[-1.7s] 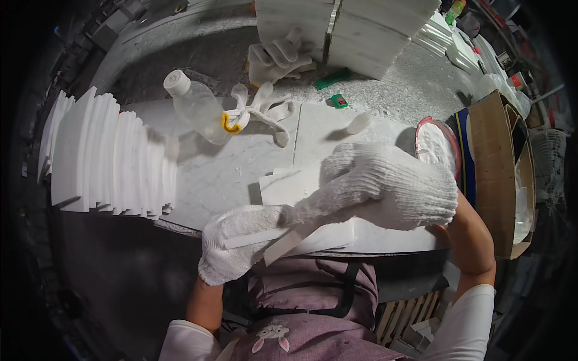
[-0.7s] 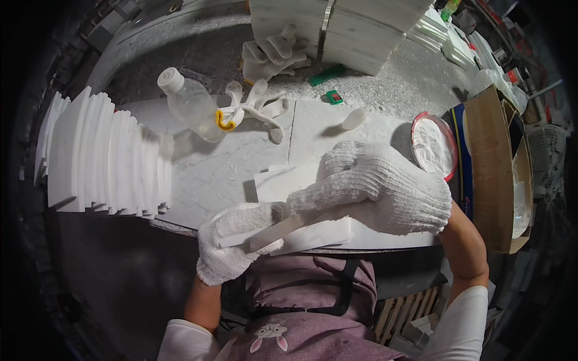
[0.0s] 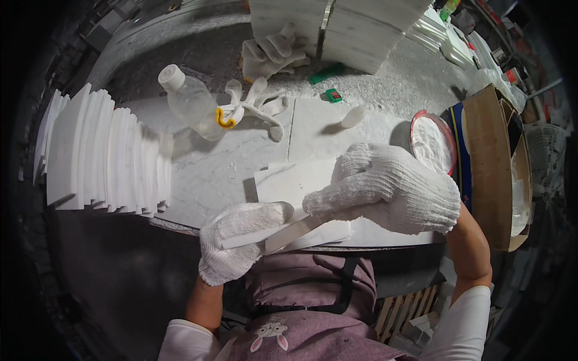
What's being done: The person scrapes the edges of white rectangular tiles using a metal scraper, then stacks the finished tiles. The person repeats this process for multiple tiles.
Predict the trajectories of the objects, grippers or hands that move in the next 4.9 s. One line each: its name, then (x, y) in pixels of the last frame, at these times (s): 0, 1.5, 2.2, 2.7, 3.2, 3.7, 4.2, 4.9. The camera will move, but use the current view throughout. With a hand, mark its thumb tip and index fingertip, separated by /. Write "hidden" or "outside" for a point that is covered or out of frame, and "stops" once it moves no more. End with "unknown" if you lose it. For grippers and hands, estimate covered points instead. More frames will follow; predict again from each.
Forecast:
white marble tile: (269, 232) (270, 205) (279, 205) (286, 213) (315, 222) (368, 222) (357, 219) (359, 220)
metal scraper blade: (289, 235) (292, 161) (301, 160) (304, 181) (335, 179) (410, 233) (392, 214) (384, 215)
left hand: (277, 242)/(269, 214) (266, 216)/(248, 186) (271, 227)/(249, 196) (289, 239)/(264, 208) (319, 248)/(300, 224) (362, 263)/(372, 246) (341, 259)/(346, 236) (343, 260)/(351, 240)
right hand: (343, 215)/(322, 204) (300, 192)/(300, 159) (300, 191)/(307, 158) (307, 207)/(315, 174) (327, 216)/(334, 182) (399, 254)/(390, 234) (400, 241)/(402, 213) (395, 251)/(400, 217)

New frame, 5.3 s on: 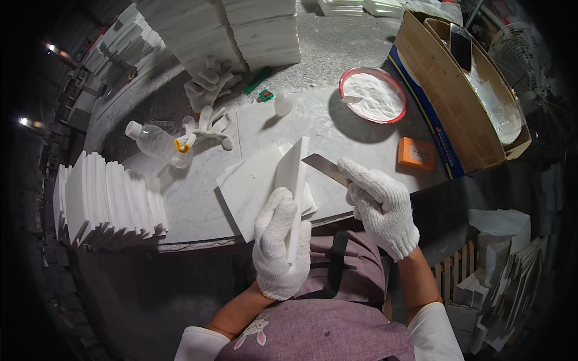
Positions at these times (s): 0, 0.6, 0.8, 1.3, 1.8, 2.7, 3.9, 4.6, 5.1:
white marble tile: (293, 182) (298, 182) (302, 183) (305, 187) (290, 190) (276, 181) (278, 192) (278, 187) (276, 188)
metal scraper blade: (327, 169) (335, 180) (342, 186) (375, 181) (353, 170) (333, 156) (350, 167) (325, 171) (364, 188)
left hand: (302, 227)/(288, 200) (310, 227)/(298, 200) (315, 228)/(309, 203) (322, 228)/(327, 201) (330, 220)/(338, 204) (336, 228)/(321, 193) (339, 259)/(338, 234) (297, 227)/(285, 209) (252, 244)/(246, 234)
right hand: (355, 203)/(342, 166) (357, 209)/(348, 175) (362, 217)/(355, 183) (380, 204)/(375, 178) (351, 180)/(341, 180) (333, 167)/(327, 169) (346, 177)/(339, 173) (328, 180)/(322, 174) (361, 194)/(353, 195)

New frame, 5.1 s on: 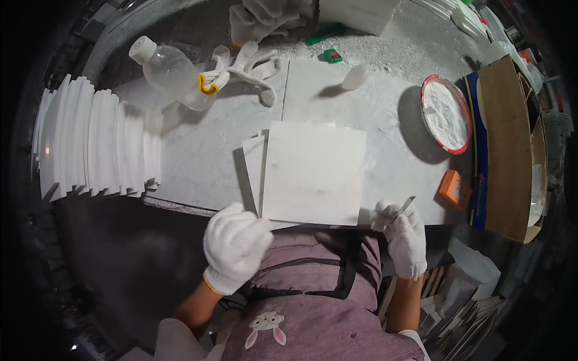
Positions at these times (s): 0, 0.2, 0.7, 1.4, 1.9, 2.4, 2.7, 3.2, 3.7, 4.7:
white marble tile: (314, 173) (314, 173) (314, 174) (316, 182) (317, 183) (316, 181) (314, 180) (316, 179) (316, 172) (36, 130)
metal scraper blade: (405, 208) (409, 197) (383, 192) (395, 219) (385, 211) (400, 201) (345, 167) (381, 222) (420, 188) (410, 174)
left hand: (269, 235)/(266, 223) (233, 219)/(230, 205) (281, 237)/(278, 207) (276, 262)/(277, 252) (299, 242)/(307, 246) (294, 238)/(301, 243) (291, 233)/(299, 241) (297, 227)/(310, 231) (286, 223)/(297, 219) unknown
right hand: (400, 213)/(390, 209) (403, 210)/(393, 203) (380, 206)/(372, 196) (391, 226)/(383, 218) (385, 222)/(376, 214) (399, 211)/(395, 197) (366, 179)/(362, 167) (386, 230)/(381, 219) (418, 197)/(410, 183) (414, 177)/(405, 168)

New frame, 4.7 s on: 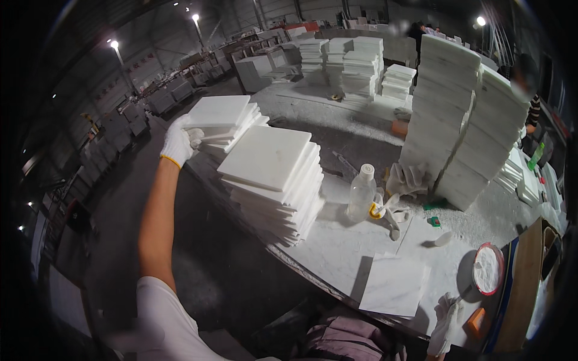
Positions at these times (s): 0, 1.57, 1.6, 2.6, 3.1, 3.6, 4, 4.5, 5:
metal scraper blade: (454, 302) (438, 303) (431, 303) (452, 302) (431, 307) (435, 313) (440, 315) (470, 307) (483, 283)
left hand: (185, 113)/(195, 120) (371, 297)/(373, 277) (367, 290)/(367, 269) (388, 324)/(397, 302) (374, 293)/(372, 276) (379, 299)/(386, 283) (388, 304)/(394, 291) (399, 335)/(399, 329) (417, 255)/(426, 228)
right hand: (456, 304)/(452, 300) (434, 312)/(431, 308) (429, 312)/(427, 308) (445, 309)/(440, 307) (428, 314)/(424, 312) (431, 322)/(426, 319) (436, 323)/(432, 320) (474, 317)/(479, 310) (488, 292)/(491, 287)

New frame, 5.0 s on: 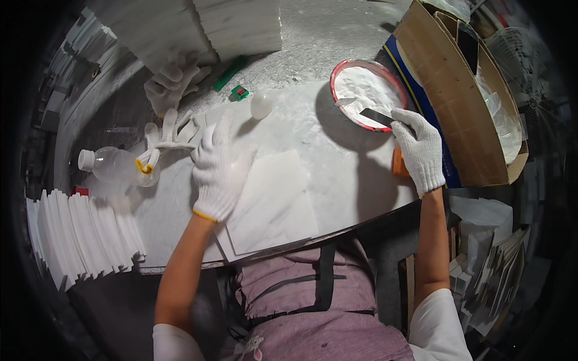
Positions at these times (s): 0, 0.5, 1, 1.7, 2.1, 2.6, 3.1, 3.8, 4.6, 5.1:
metal scraper blade: (377, 117) (369, 117) (383, 124) (257, 195) (262, 184) (313, 197) (256, 203) (237, 202) stops
small translucent glue bottle: (262, 105) (258, 102) (184, 122) (197, 230) (195, 229) (207, 244) (226, 252) (228, 252) (225, 251) (222, 250)
left hand: (248, 152)/(227, 116) (273, 112)/(252, 90) (210, 133)/(204, 130) (215, 228)/(193, 216) (214, 227)/(193, 215) (227, 243)/(226, 233) (244, 251)/(240, 241) (246, 249)/(237, 234) stops
right hand: (395, 126)/(395, 116) (385, 122)/(382, 114) (403, 128)/(398, 121) (275, 199)/(274, 184) (283, 193)/(285, 175) (311, 214)/(299, 211) (271, 220)/(259, 194) (257, 219)/(242, 195) (263, 225)/(252, 208) (262, 223)/(250, 206)

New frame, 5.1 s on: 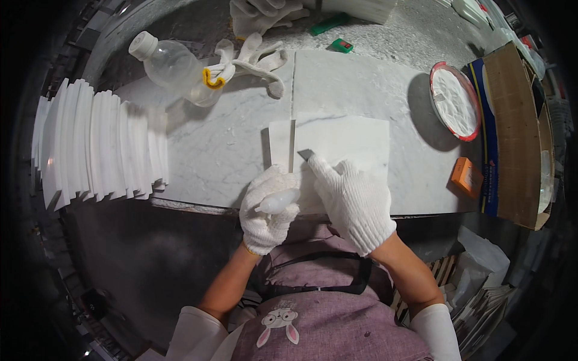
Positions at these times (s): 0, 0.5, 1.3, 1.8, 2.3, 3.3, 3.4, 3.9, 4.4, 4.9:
metal scraper blade: (307, 156) (303, 155) (324, 157) (344, 149) (347, 156) (347, 156) (347, 156) (355, 157) (360, 155) (413, 149)
small translucent glue bottle: (277, 201) (252, 191) (240, 167) (261, 161) (267, 155) (269, 153) (269, 153) (193, 142) (206, 143) (205, 141)
left hand: (299, 206)/(293, 189) (270, 196)/(260, 174) (251, 173)/(236, 151) (249, 170)/(249, 145) (252, 165)/(256, 139) (252, 164)/(259, 140) (253, 162)/(259, 139) (214, 141)/(202, 134) (219, 157)/(194, 144) (340, 255)/(338, 240)
right hand: (326, 184)/(321, 162) (321, 181)/(313, 157) (336, 187)/(330, 155) (350, 180)/(353, 146) (352, 186)/(356, 154) (351, 186)/(355, 154) (351, 186)/(355, 154) (360, 183)/(363, 154) (365, 182)/(368, 155) (411, 169)/(409, 153)

